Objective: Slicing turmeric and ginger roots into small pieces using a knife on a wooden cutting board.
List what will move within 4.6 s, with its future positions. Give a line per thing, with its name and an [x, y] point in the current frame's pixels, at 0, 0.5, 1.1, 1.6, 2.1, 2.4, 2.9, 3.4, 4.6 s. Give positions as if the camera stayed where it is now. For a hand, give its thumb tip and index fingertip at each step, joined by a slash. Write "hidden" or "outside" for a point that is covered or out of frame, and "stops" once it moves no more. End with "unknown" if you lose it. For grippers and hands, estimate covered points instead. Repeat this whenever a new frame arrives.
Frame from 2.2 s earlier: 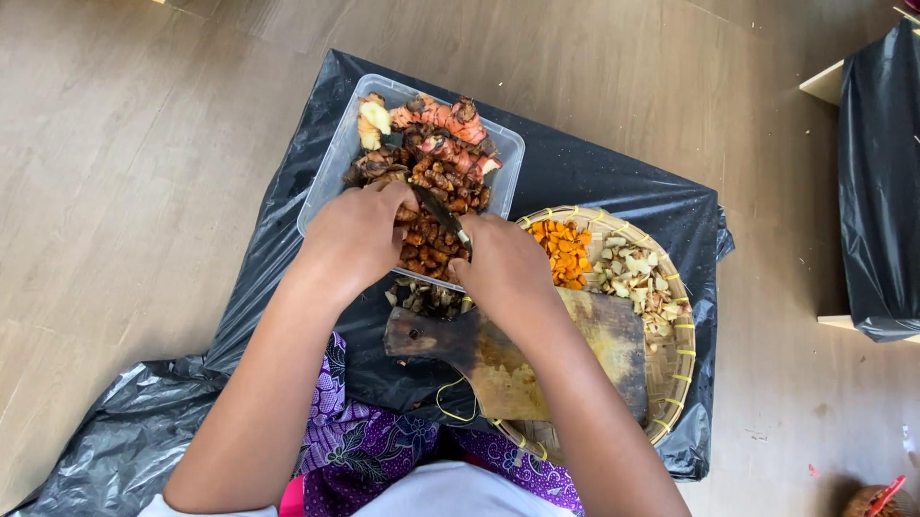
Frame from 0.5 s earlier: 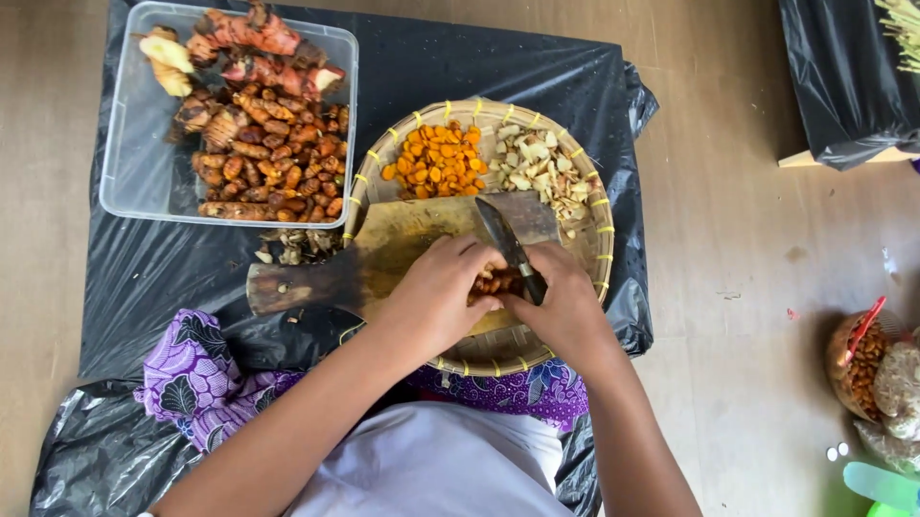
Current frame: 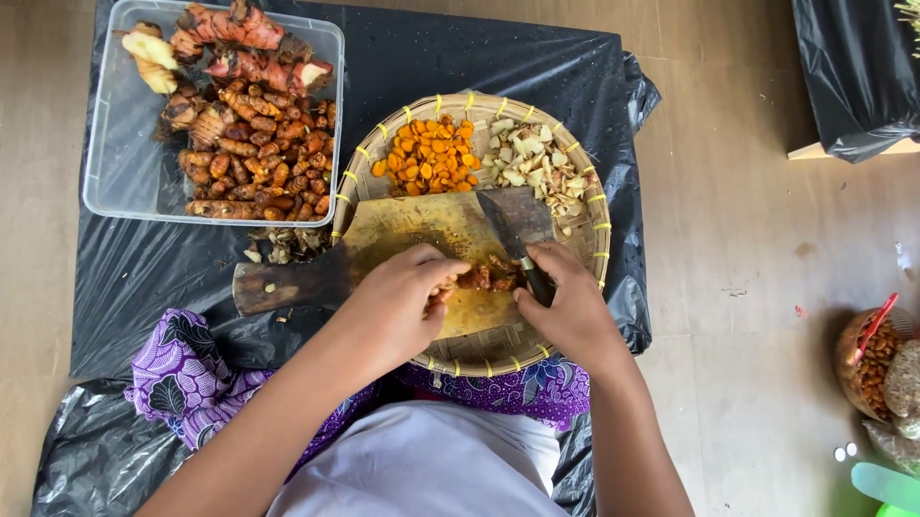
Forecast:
small knife with dark handle: [513, 244] [530, 236] [537, 232] [543, 222] [457, 284] [494, 277] [507, 277] [468, 269] [455, 263]
handful of small turmeric roots: [492, 277] [507, 273] [511, 274] [508, 278] [508, 278] [526, 275] [539, 272] stops
small turmeric root: [440, 290] [459, 268] [465, 262] [453, 259] [405, 261] [404, 260] [444, 255] [447, 259] [442, 252]
left hand: [437, 306]/[461, 268] [464, 270]/[476, 249] [469, 266]/[485, 241] [454, 265]/[468, 244] [412, 279]/[408, 252] [401, 280]/[409, 248] [441, 273]/[447, 253] [435, 281]/[448, 248] [434, 284]/[444, 257]
right hand: [516, 291]/[516, 254] [533, 284]/[529, 245] [545, 276]/[534, 242] [554, 266]/[538, 242] [475, 339]/[467, 280] [503, 329]/[507, 281] [515, 328]/[516, 276] [482, 342]/[478, 272] [468, 339]/[463, 263]

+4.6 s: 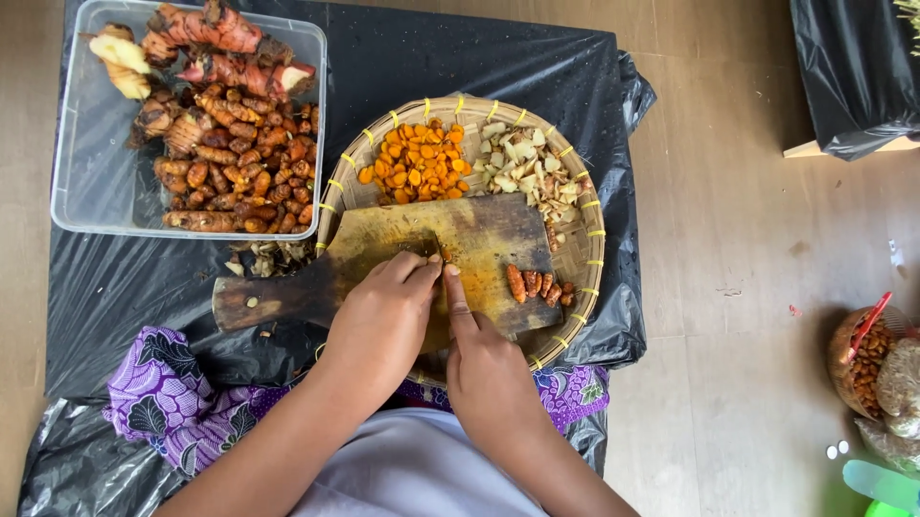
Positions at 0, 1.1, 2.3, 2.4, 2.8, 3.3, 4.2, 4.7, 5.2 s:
small knife with dark handle: [447, 273] [457, 285] [446, 278] [444, 270] [455, 290] [448, 279] [449, 279] [453, 292] [444, 276]
right hand: [461, 351]/[456, 272] [475, 364]/[467, 290] [462, 353]/[459, 282] [460, 347]/[458, 271] [473, 370]/[465, 295] [465, 356]/[459, 282] [469, 363]/[460, 287] [474, 367]/[461, 300] [463, 349]/[455, 279]

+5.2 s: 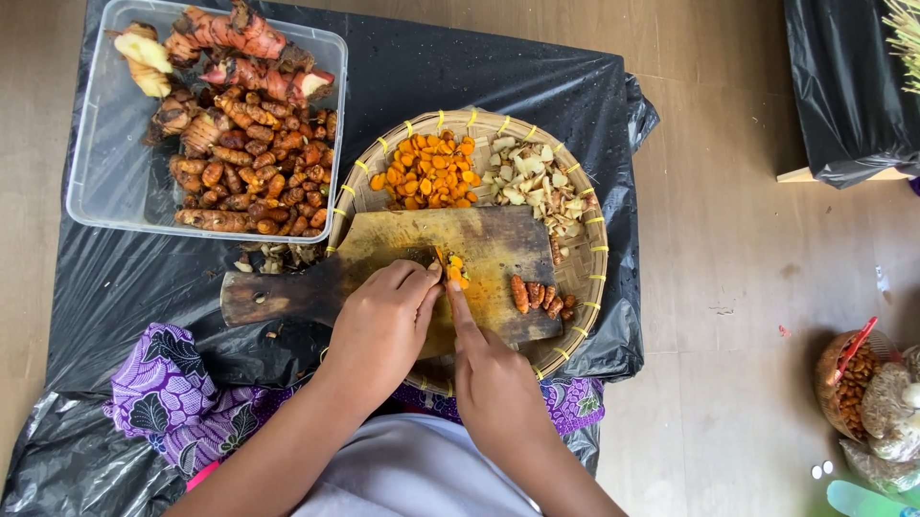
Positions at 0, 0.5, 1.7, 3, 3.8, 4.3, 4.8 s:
right hand: [466, 357]/[460, 288] [475, 368]/[462, 342] [466, 370]/[461, 297] [477, 374]/[465, 301] [461, 348]/[453, 286] [472, 365]/[459, 299] [472, 373]/[461, 299]

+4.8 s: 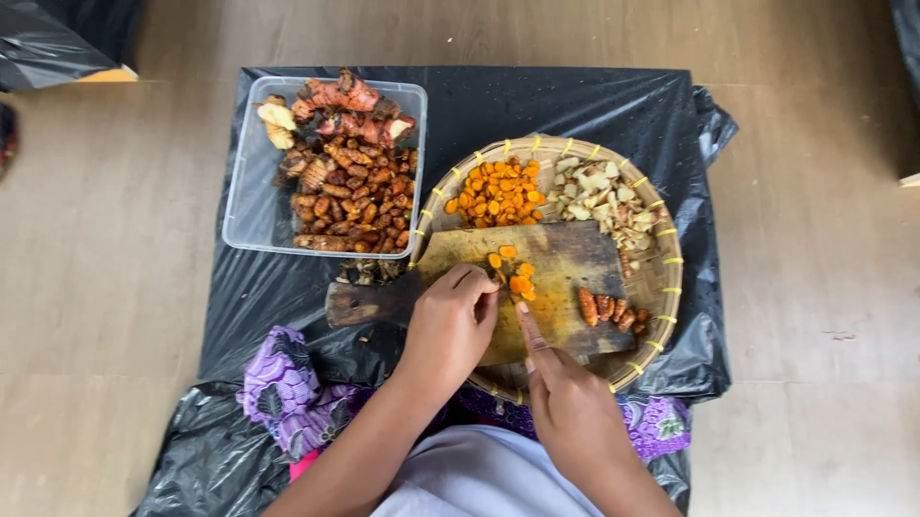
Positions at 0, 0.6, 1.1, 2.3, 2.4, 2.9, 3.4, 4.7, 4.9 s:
small knife with dark handle: [515, 303] [517, 306] [509, 303] [511, 299] [510, 297] [511, 280] [517, 296] stops
small turmeric root: [494, 281] [496, 284] [494, 285] [492, 277] [491, 274] [492, 259] [492, 271] stops
left hand: [487, 300]/[489, 296] [488, 301]/[486, 302] [488, 302]/[484, 304] [484, 299]/[485, 299] [485, 297]/[485, 296] [488, 273]/[487, 274] [482, 292]/[479, 286] stops
right hand: [537, 379]/[525, 308] [540, 377]/[526, 310] [530, 366]/[518, 303] [531, 353]/[517, 300] [531, 352]/[518, 299] [532, 324]/[519, 272] [539, 363]/[525, 304] stops

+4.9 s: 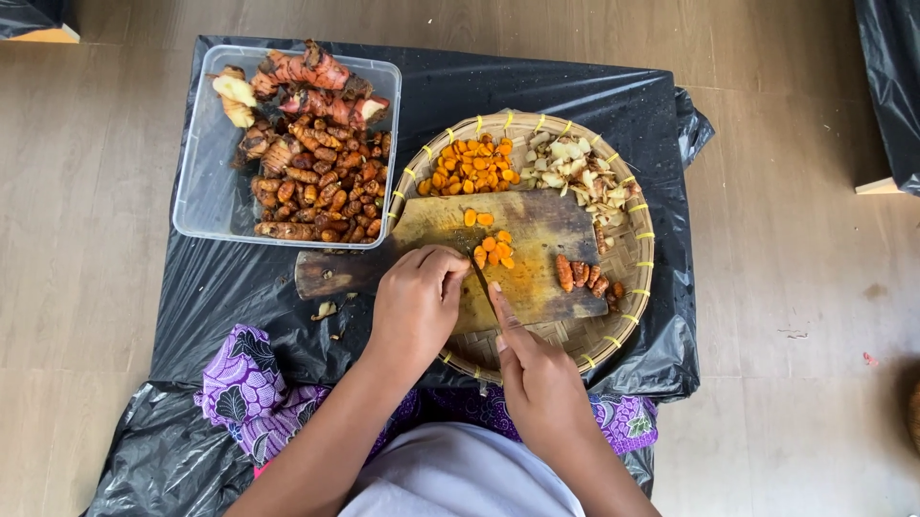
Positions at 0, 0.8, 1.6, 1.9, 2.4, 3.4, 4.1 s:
small knife with dark handle: [487, 287] [488, 289] [492, 289] [507, 291] [514, 314] [531, 289] [561, 229]
small bunch of orange turmeric slices: [494, 246] [494, 246] [494, 246] [494, 246] [494, 246] [498, 277] [494, 193]
wooden cutting board: [484, 258] [484, 258] [484, 258] [484, 258] [484, 258] [495, 288] [493, 283]
left hand: [452, 279]/[458, 272] [451, 280]/[458, 270] [440, 273]/[468, 240] [449, 278]/[487, 238] [486, 226]/[468, 184] [463, 288]/[462, 285] [442, 261]/[469, 234]
right hand: [507, 353]/[494, 291] [511, 357]/[496, 291] [529, 345]/[503, 294] [535, 337]/[526, 288] [539, 348]/[538, 317] [568, 283]/[552, 279] [593, 231]/[580, 222]

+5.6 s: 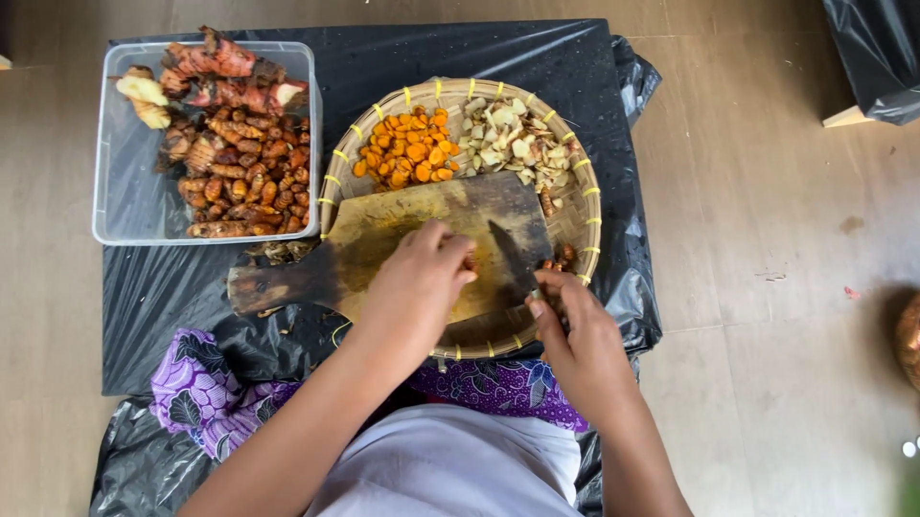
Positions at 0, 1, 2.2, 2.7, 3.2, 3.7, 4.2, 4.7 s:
small knife with dark handle: [516, 263] [451, 264] [425, 249] [430, 256] [423, 250] [435, 261] [424, 254] [428, 260]
small turmeric root: [469, 263] [398, 255] [408, 236] stops
left hand: [465, 271]/[467, 250] [389, 276]/[405, 245] [404, 269]/[409, 240] [401, 260]/[409, 239] [403, 265]/[411, 248] [406, 266]/[410, 254] stops
right hand: [538, 304]/[537, 280] [466, 305]/[469, 266] [449, 321]/[441, 251] [453, 317]/[444, 258] [445, 316]/[436, 250] [462, 329]/[450, 265] [444, 321]/[439, 255] [450, 327]/[441, 266]

